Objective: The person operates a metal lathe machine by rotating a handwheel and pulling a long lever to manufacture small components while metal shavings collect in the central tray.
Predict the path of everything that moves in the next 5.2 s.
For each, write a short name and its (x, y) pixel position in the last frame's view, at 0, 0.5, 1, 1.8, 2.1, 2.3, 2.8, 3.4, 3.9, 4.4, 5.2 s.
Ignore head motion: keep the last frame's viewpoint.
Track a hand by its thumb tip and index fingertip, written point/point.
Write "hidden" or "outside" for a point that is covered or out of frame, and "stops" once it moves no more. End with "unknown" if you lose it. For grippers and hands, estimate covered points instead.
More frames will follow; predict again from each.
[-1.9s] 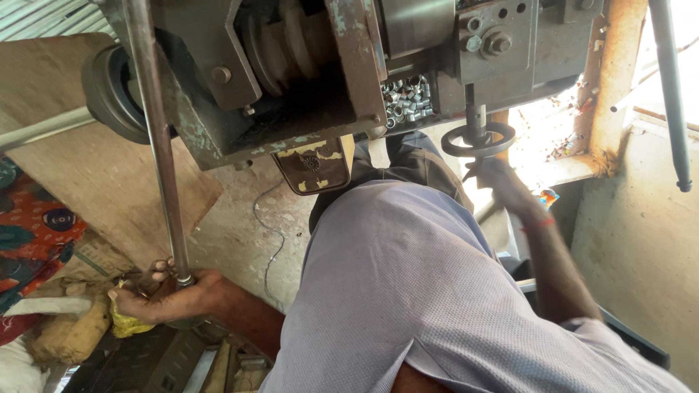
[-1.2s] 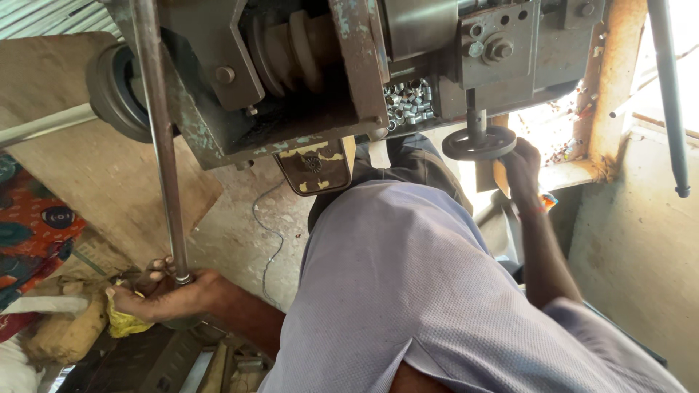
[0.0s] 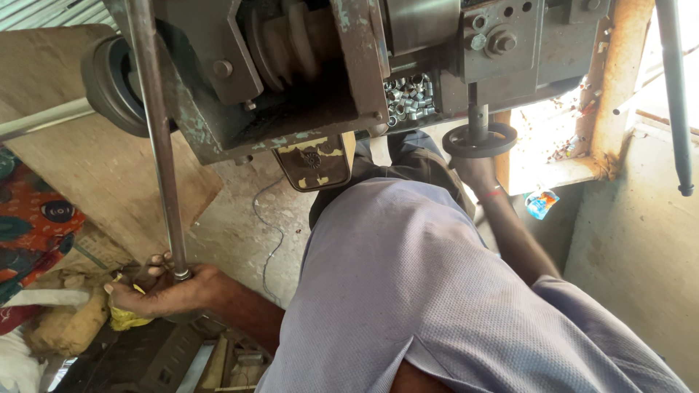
left hand: (117, 297)/(125, 277) (155, 289)/(139, 278) (115, 292)/(131, 274) (113, 291)/(125, 273) (111, 291)/(134, 276) (117, 295)/(124, 274) (132, 299)/(143, 274) (113, 294)/(125, 274) (109, 296)/(123, 277) (115, 295)/(123, 275) (134, 299)/(126, 276)
right hand: (449, 138)/(457, 137) (459, 139)/(463, 134) (489, 140)/(483, 130) (534, 140)/(497, 160) (474, 142)/(462, 149) (450, 147)/(454, 139) (460, 131)/(465, 132) (460, 143)/(463, 137) (528, 137)/(488, 153) (462, 141)/(458, 143) (455, 135)/(458, 133)

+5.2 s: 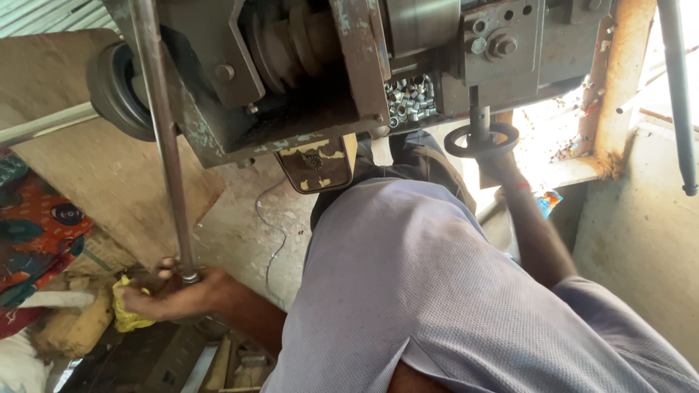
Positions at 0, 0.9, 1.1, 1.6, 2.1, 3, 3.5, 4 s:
left hand: (138, 301)/(130, 278) (124, 298)/(131, 275) (116, 294)/(135, 274) (123, 298)/(125, 279) (136, 301)/(139, 274) (120, 294)/(135, 274) stops
right hand: (457, 136)/(460, 134) (526, 140)/(493, 139) (534, 139)/(496, 162) (443, 141)/(451, 152) (457, 140)/(457, 131) (489, 149)/(486, 137) (536, 139)/(497, 159) (496, 148)/(487, 142)

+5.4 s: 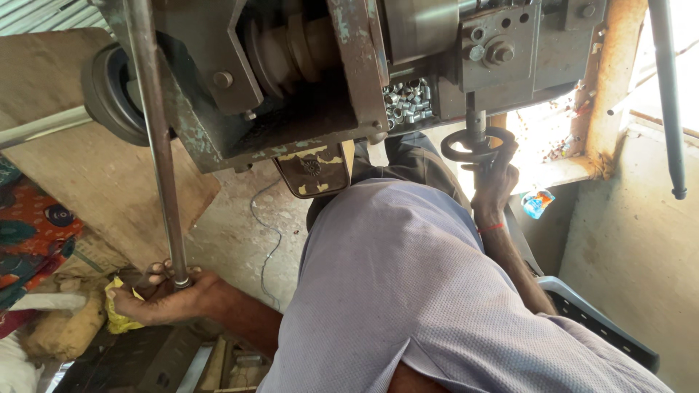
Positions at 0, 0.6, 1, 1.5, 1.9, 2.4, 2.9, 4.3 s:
long steel lever with knob: (159, 144) (159, 141) (156, 137) (157, 129) (189, 142) (238, 128) (244, 122) (259, 209)
left hand: (114, 300)/(132, 279) (120, 301)/(127, 282) (113, 291)/(132, 278) (121, 286)/(142, 274) (180, 268)/(190, 262) (279, 213)/(253, 199) (276, 194)/(252, 182) outside
right hand: (513, 144)/(475, 161) (536, 140)/(498, 166) (440, 141)/(446, 147) (464, 136)/(460, 127) (440, 132)/(431, 130) (433, 132)/(435, 137) (441, 133)/(439, 114) (460, 171)/(477, 153)

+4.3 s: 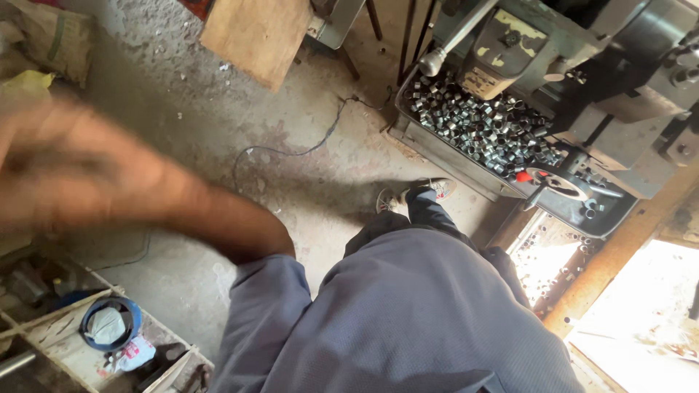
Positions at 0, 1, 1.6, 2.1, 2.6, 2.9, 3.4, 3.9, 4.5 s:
long steel lever with knob: (467, 27) (467, 27) outside outside outside outside outside outside outside
pile of small metal rings: outside outside outside outside outside (693, 51) hidden hidden hidden
left hand: (78, 69)/outside (365, 70)/(348, 53) (429, 36)/(398, 43) (434, 35)/(401, 47) (429, 38)/(395, 48) (429, 38)/(393, 48) (432, 36)/(397, 48) (430, 38)/(396, 47) (426, 39)/(391, 49)
right hand: (476, 238)/(490, 243) (611, 196)/(627, 194) (646, 123)/(692, 52) (662, 79)/(693, 28) (625, 126)/(670, 46) (622, 111)/(666, 47) (629, 58)/(638, 41) (636, 62)/(650, 37) (639, 56)/(637, 37)

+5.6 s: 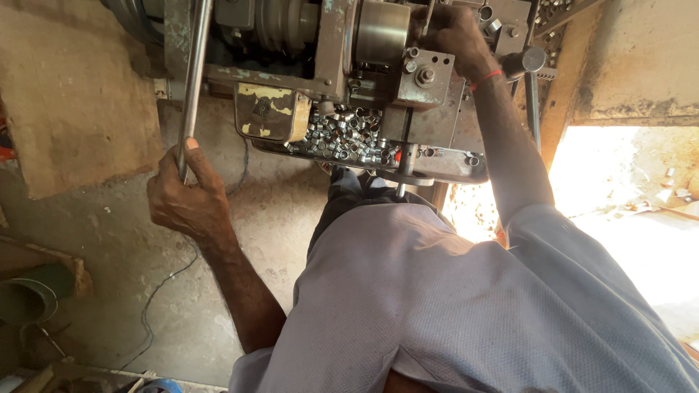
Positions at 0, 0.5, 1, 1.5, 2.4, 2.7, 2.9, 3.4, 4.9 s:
long steel lever with knob: (194, 85) (184, 65) (187, 49) (184, 53) (179, 58) (178, 62) (179, 65) (179, 67) (219, 78)
left hand: (191, 144)/(178, 150) (181, 147)/(177, 163) (181, 144)/(198, 153) (179, 147)/(194, 152) (178, 145)/(188, 148) (176, 144)/(187, 147) (177, 147)/(188, 145) (178, 148)/(186, 144) (229, 163)/(222, 142)
right hand: (414, 26)/(408, 8) (483, 12)/(481, 10) unknown

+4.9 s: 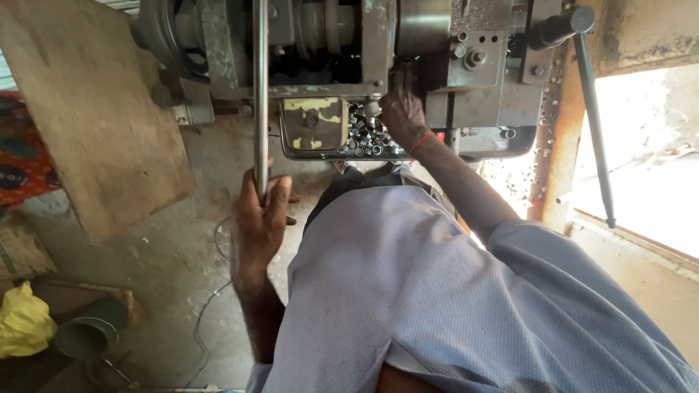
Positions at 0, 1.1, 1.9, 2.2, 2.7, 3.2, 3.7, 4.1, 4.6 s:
left hand: (283, 181)/(270, 161) (289, 207)/(303, 158) (254, 216)/(305, 152) (295, 187)/(285, 176) (306, 210)/(310, 204) (318, 160)/(346, 60) (270, 134)/(313, 30) (400, 198)/(438, 130) (290, 235)/(265, 192)
right hand: (386, 101)/(388, 70) (400, 87)/(390, 62) (443, 188)/(443, 189) (447, 188)/(447, 193) (484, 185)/(482, 175) unknown

